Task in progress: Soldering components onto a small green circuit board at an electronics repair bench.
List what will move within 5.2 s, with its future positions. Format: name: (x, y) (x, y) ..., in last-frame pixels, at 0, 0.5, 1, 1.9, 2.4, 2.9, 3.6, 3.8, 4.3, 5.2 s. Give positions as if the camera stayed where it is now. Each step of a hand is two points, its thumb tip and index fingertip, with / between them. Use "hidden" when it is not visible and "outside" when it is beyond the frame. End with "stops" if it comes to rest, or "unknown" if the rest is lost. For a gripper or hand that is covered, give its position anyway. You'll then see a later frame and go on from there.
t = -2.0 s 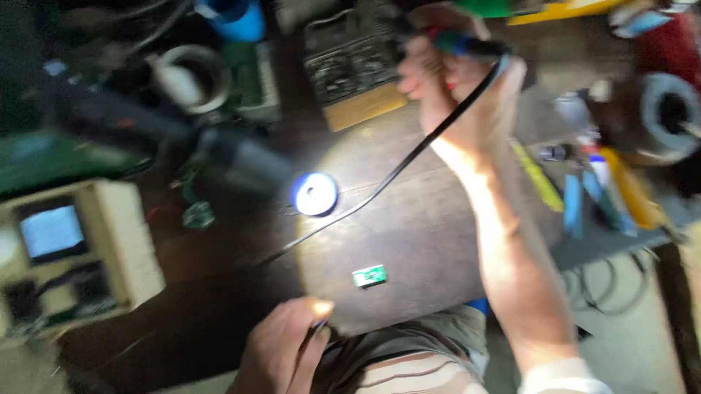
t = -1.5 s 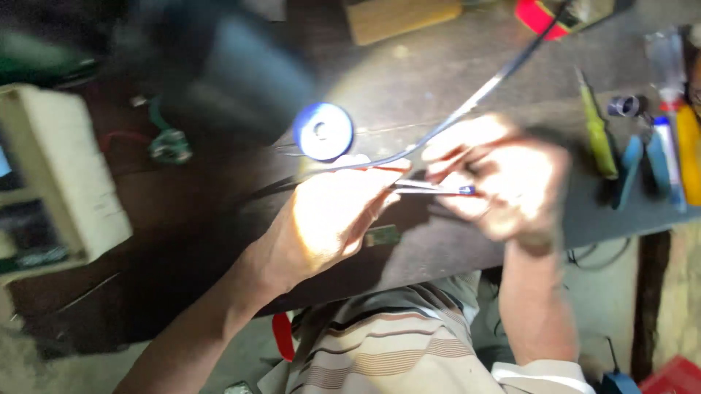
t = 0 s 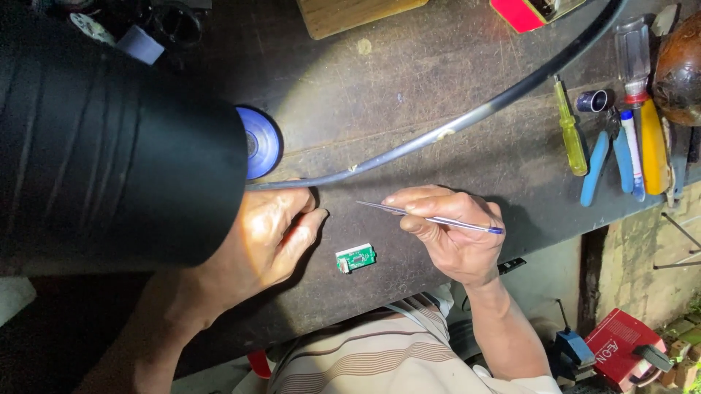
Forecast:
metal tweezers with blue end: (433, 218) (432, 218) (432, 216) (482, 181) (486, 160) (486, 161) (456, 202) (456, 200) (453, 201) (453, 173)
left hand: (322, 214)/(290, 233) (319, 213)/(292, 228) (318, 212)/(292, 228) (318, 214)/(290, 225) (318, 215)/(294, 210) (317, 214)/(293, 211) (321, 208)/(310, 195) (317, 204)/(304, 194) (310, 183)/(287, 186) (315, 203)/(279, 221)
right hand: (403, 221)/(411, 209) (402, 224)/(412, 208) (403, 220)/(414, 206) (495, 171)/(488, 173) (501, 151)/(498, 155) (502, 153)/(499, 162) (435, 189)/(438, 189) (437, 184)/(431, 187) (431, 189)/(428, 188) (435, 184)/(438, 168)

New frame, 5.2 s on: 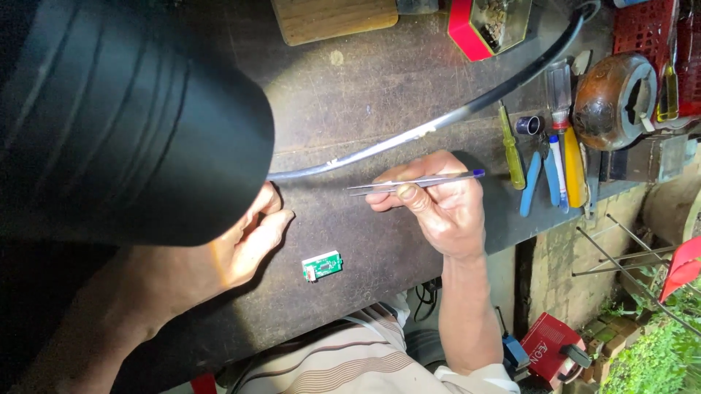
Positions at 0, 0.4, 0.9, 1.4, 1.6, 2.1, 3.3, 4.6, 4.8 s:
metal tweezers with blue end: (417, 182) (413, 173) (414, 179) (415, 179) (414, 179) (415, 184) (416, 185) (413, 220) (412, 219)
left hand: (285, 207)/(246, 226) (287, 214)/(261, 229) (290, 219)/(252, 244) (288, 221)/(254, 243) (288, 218)/(253, 241) (289, 216)/(254, 241) (288, 214)/(259, 242) stops
right hand: (401, 192)/(403, 177) (391, 183)/(380, 191) (392, 185)/(384, 191) (393, 187)/(396, 176) (394, 187)/(397, 176) (392, 191)/(383, 183) (396, 193)/(393, 179) (380, 217)/(396, 207) (378, 217)/(397, 206)

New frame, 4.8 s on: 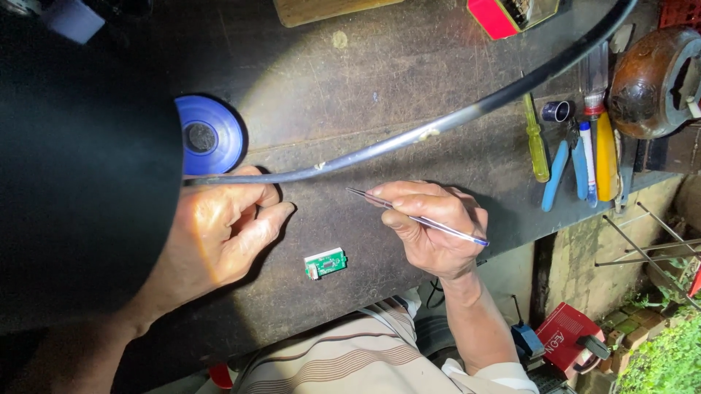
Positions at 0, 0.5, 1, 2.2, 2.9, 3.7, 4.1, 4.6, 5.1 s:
metal tweezers with blue end: (421, 219) (430, 201) (399, 194) (390, 177) (409, 184) (413, 194) (435, 208) (418, 235) (428, 256)
left hand: (291, 209)/(263, 238) (287, 209)/(238, 241) (334, 237)/(343, 207) (337, 214)/(338, 185) (311, 245)/(341, 209) (314, 222)/(331, 219) (320, 222)/(346, 233) (313, 228)/(334, 228) (309, 222)/(333, 216)
right hand: (384, 215)/(404, 204) (410, 207)/(399, 204) (415, 190)/(406, 173) (394, 164)/(382, 169) (398, 174)/(392, 181) (400, 185)/(391, 187) (427, 211)/(410, 198) (370, 234)/(385, 222) (357, 244)/(364, 240)

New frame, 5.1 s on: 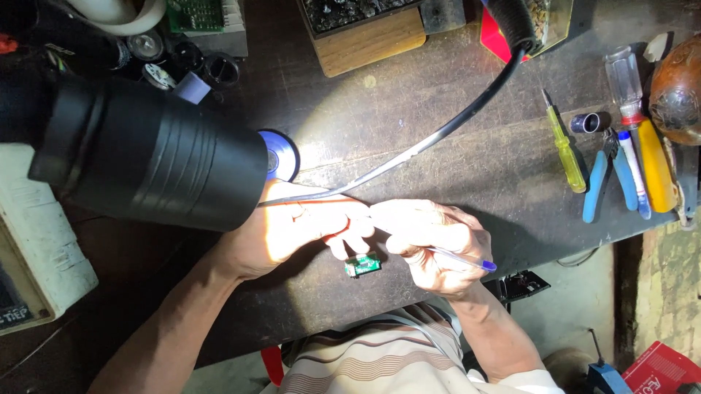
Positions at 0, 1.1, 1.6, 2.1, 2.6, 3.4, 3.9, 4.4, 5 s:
metal tweezers with blue end: (440, 250) (438, 200) (427, 220) (426, 219) (426, 216) (425, 214) (425, 212) (433, 209) (432, 211)
blue solder wire spool: (278, 156) (278, 156) (257, 138) stops
left hand: (341, 220)/(361, 216) (344, 213)/(358, 196) (318, 184)/(326, 190) (312, 186)/(332, 185) (313, 184)/(334, 185) (313, 186)/(334, 186) (310, 186)/(333, 186) (311, 186)/(334, 186) (366, 233)/(379, 222)
right hand: (380, 239)/(387, 237) (412, 196)/(413, 187) (399, 219)/(407, 213) (399, 218)/(406, 209) (397, 218)/(404, 208) (397, 217)/(404, 208) (397, 216)/(407, 207) (408, 211)/(418, 205) (441, 211)/(439, 205)

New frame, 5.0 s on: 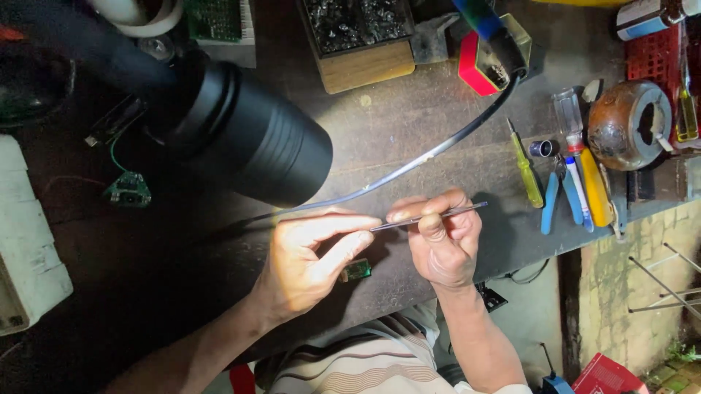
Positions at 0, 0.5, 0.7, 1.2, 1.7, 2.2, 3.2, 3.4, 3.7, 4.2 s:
metal tweezers with blue end: (425, 217) (424, 217) (429, 220) (432, 254) (431, 264) (430, 262) (436, 257) (435, 259) (436, 256) (437, 249)
left hand: (370, 234)/(382, 224) (367, 235)/(380, 222) (366, 243)/(371, 218) (359, 238)/(365, 230) (362, 226)/(363, 251) (367, 227)/(365, 250) (363, 238)/(374, 227) (365, 233)/(374, 228) (367, 237)/(375, 238) (366, 243)/(369, 259)
right hand: (431, 218)/(427, 214) (428, 216)/(426, 214) (435, 224)/(436, 217) (418, 245)/(400, 231) (420, 257)/(394, 231) (422, 257)/(402, 234) (402, 247)/(403, 247) (400, 250)/(402, 249) (404, 252)/(405, 247) (403, 254)/(404, 242)

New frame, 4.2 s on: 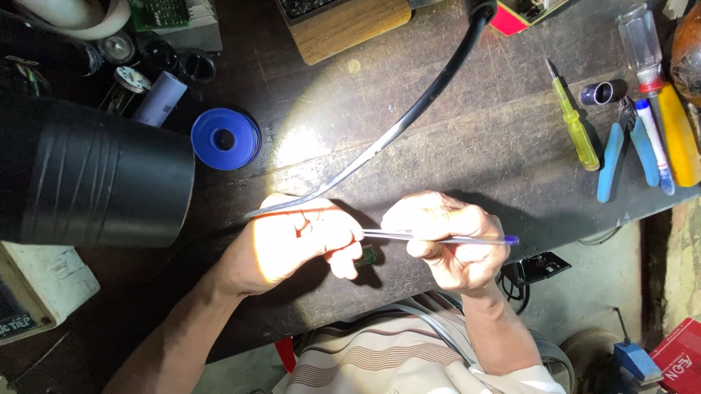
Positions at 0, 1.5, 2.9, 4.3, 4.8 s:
metal tweezers with blue end: (440, 239) (430, 228) (424, 221) (438, 256) (432, 255)
left hand: (352, 238)/(357, 255) (352, 245)/(357, 263) (349, 254)/(353, 272) (357, 258)/(344, 247) (354, 256)/(344, 248)
right hand: (398, 247)/(403, 231) (409, 241)/(412, 228) (406, 234)/(409, 224) (411, 263)/(416, 253) (405, 266)/(413, 251)

